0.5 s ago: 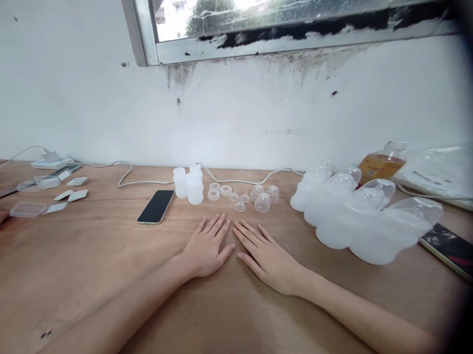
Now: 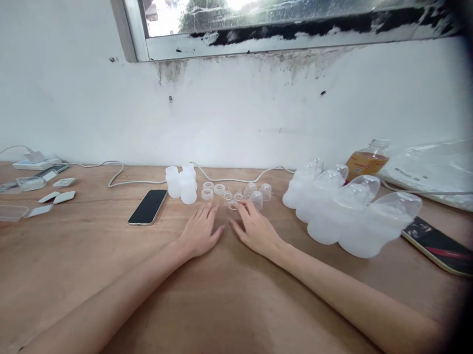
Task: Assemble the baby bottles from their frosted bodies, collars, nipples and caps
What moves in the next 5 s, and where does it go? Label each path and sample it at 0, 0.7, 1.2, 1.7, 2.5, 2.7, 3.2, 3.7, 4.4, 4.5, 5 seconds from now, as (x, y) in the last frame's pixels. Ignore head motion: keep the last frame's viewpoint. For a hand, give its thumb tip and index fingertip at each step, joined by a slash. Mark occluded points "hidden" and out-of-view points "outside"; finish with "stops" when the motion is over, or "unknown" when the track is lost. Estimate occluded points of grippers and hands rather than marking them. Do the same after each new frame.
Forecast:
translucent screw collar: (208, 195) (214, 207) (211, 210) (214, 212) (222, 214) (223, 214) (222, 222) (223, 219) (223, 220) (225, 219) (220, 217)
clear silicone nipple: (232, 205) (231, 204) (237, 210) (233, 208) (229, 214) (224, 214) (223, 222) (224, 219) (223, 220) (225, 219) (221, 217)
left hand: (224, 226)/(219, 205) (220, 215)/(218, 209) (218, 214)/(215, 201) (218, 219)/(215, 203) (224, 223)/(224, 207) (226, 222)/(223, 205) (222, 220)/(221, 220) (223, 225)/(222, 220) (221, 222)/(223, 215) (221, 222)/(225, 215) (218, 215)/(221, 210)
right hand: (234, 222)/(231, 208) (236, 208)/(230, 205) (235, 212)/(230, 206) (232, 210)/(230, 201) (222, 219)/(220, 208) (232, 207)/(229, 198) (227, 220)/(229, 223) (227, 224)/(222, 218) (230, 225)/(222, 216) (232, 223)/(223, 216) (227, 219)/(220, 211)

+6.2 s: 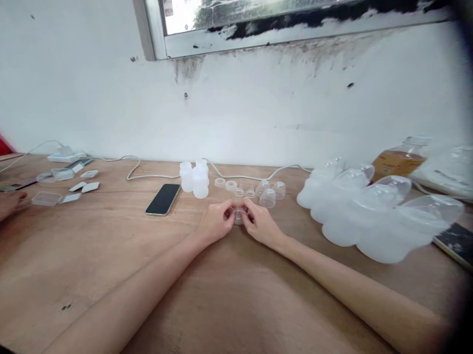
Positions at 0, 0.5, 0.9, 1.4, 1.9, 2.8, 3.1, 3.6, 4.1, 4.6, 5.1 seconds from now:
translucent screw collar: (239, 215) (236, 209) (237, 209) (235, 208) (239, 211) (239, 212) (239, 208) (238, 206) (256, 200) (250, 216) (253, 219)
clear silicone nipple: (239, 213) (236, 207) (237, 207) (235, 206) (239, 208) (239, 209) (239, 204) (242, 203) (262, 199) (259, 215) (260, 220)
frosted bottle body: (200, 183) (200, 183) (200, 183) (200, 183) (200, 183) (200, 183) (200, 183) (202, 182) (231, 212) (225, 218) (232, 220)
left hand: (234, 213)/(239, 212) (234, 214)/(236, 206) (233, 215)/(239, 207) (237, 209)/(231, 205) (233, 216)/(236, 210) (236, 208)/(239, 208) (235, 207)/(237, 206) (210, 177)/(195, 165) (234, 221)/(234, 200) (230, 229)/(231, 209) (232, 229)/(233, 211)
right hand: (241, 213)/(238, 213) (241, 214)/(238, 203) (242, 214)/(235, 205) (242, 212)/(234, 202) (245, 217)/(235, 204) (242, 209)/(234, 206) (241, 208)/(237, 196) (239, 210)/(240, 201) (259, 206)/(260, 193) (251, 225)/(244, 207) (256, 208)/(251, 212)

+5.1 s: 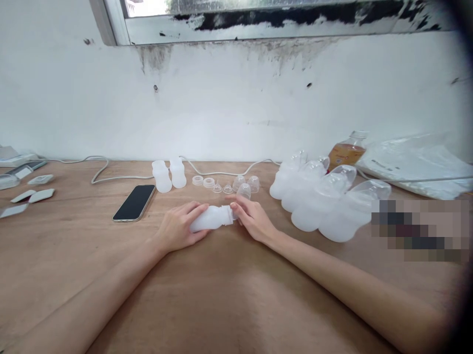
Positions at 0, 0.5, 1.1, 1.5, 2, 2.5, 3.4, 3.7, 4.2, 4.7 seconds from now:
translucent screw collar: (228, 215) (229, 219) (225, 212) (223, 211) (224, 207) (213, 192) (220, 202) (220, 205) (216, 202) hidden
clear silicone nipple: (235, 215) (235, 219) (232, 214) (230, 211) (231, 206) (220, 188) (229, 199) (228, 202) (224, 200) hidden
frosted bottle body: (209, 218) (210, 219) (209, 215) (207, 214) (209, 210) (198, 202) (204, 212) (206, 214) (203, 213) (269, 196)
clear dome cap: (244, 192) (244, 192) (244, 192) (244, 192) (244, 192) (231, 211) (230, 199) (229, 201) (226, 199) hidden
left hand: (208, 227)/(208, 209) (207, 227)/(211, 208) (205, 222)/(208, 203) (208, 223)/(208, 202) (202, 216)/(206, 200) (202, 211)/(194, 193) (208, 222)/(206, 202) (208, 224)/(207, 203) (210, 224)/(207, 199) (213, 222)/(208, 191)
right hand: (230, 204)/(226, 208) (228, 201)/(239, 232) (222, 204)/(227, 226) (222, 222)/(221, 208) (225, 193)/(227, 211) (227, 212)/(229, 206) (222, 214)/(223, 194) (222, 215)/(223, 196) (217, 216)/(219, 190) (275, 184)/(275, 168)

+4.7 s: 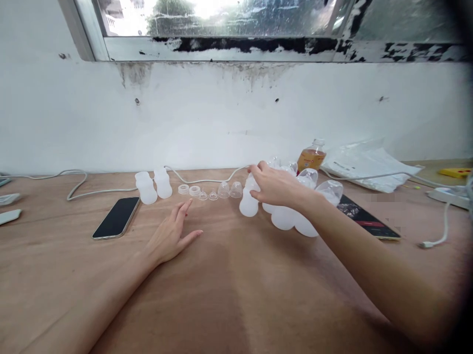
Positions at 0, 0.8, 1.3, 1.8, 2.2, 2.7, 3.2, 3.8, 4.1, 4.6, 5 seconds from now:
translucent screw collar: (195, 191) (195, 191) (195, 191) (195, 191) (195, 191) (196, 193) (197, 210) (200, 221) (199, 225) stops
clear silicone nipple: (213, 196) (213, 196) (213, 196) (213, 196) (213, 196) (211, 196) (212, 221) (205, 222) (203, 226) (205, 223) (202, 226)
left hand: (198, 231)/(192, 201) (198, 228)/(197, 211) (195, 266)/(202, 229) (195, 260)/(201, 226) (194, 261)/(200, 227) (196, 196)/(196, 187) (196, 217)/(198, 204) (200, 230)/(205, 212) (199, 231)/(208, 211) (200, 230)/(207, 208) (206, 232)/(205, 211)
right hand: (252, 189)/(252, 175) (249, 183)/(246, 167) (211, 262)/(199, 237) (209, 259)/(198, 236) (209, 259)/(200, 237) (211, 194)/(212, 196) (211, 225)/(212, 218) (209, 228)/(197, 214) (206, 230)/(195, 221) (204, 224)/(200, 214) (204, 220)/(207, 225)

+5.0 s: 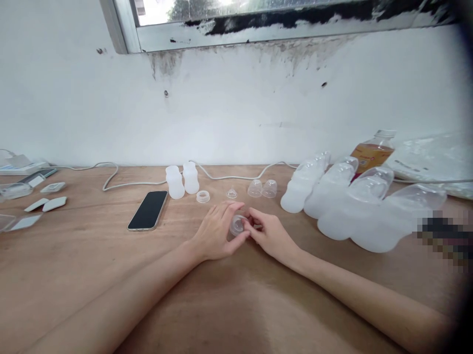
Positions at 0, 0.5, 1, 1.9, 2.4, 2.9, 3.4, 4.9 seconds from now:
translucent screw collar: (238, 225) (242, 224) (242, 221) (241, 220) (240, 222) (242, 223) (240, 215) (236, 215)
clear silicone nipple: (239, 225) (242, 223) (243, 220) (241, 222) (239, 223) (242, 217) (238, 209) (238, 209)
right hand: (242, 219)/(245, 225) (245, 218)/(248, 226) (248, 215)/(245, 217) (246, 220)/(240, 219) (241, 225)/(238, 218) (248, 230)/(240, 219) (244, 219)/(237, 210) (239, 215)/(237, 199)

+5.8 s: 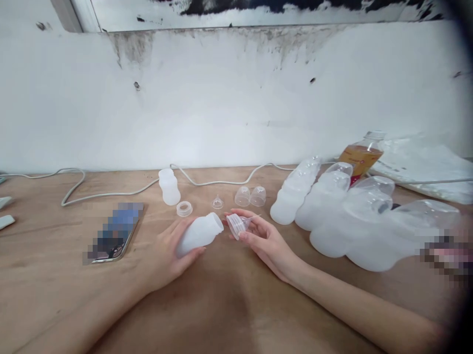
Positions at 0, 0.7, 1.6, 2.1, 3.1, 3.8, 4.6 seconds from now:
translucent screw collar: (236, 226) (230, 248) (235, 243) (231, 251) (211, 216) (218, 233) (223, 231)
clear silicone nipple: (243, 224) (242, 247) (243, 242) (242, 251) (221, 209) (229, 229) (235, 227)
frosted bottle body: (200, 234) (202, 252) (209, 250) (209, 253) (190, 229) (197, 246) (200, 243)
clear dome cap: (258, 197) (258, 197) (258, 197) (258, 197) hidden (233, 229) (239, 227)
left hand: (201, 248)/(201, 223) (202, 265)/(213, 236) (210, 264)/(216, 230) (204, 262)/(216, 237) (196, 239)/(192, 212) (202, 255)/(199, 231) (207, 256)/(203, 233)
right hand: (238, 234)/(233, 213) (229, 269)/(225, 240) (230, 237)/(235, 247) (221, 259)/(236, 264) (238, 204)/(235, 194) (224, 238)/(217, 221) (227, 247)/(222, 219)

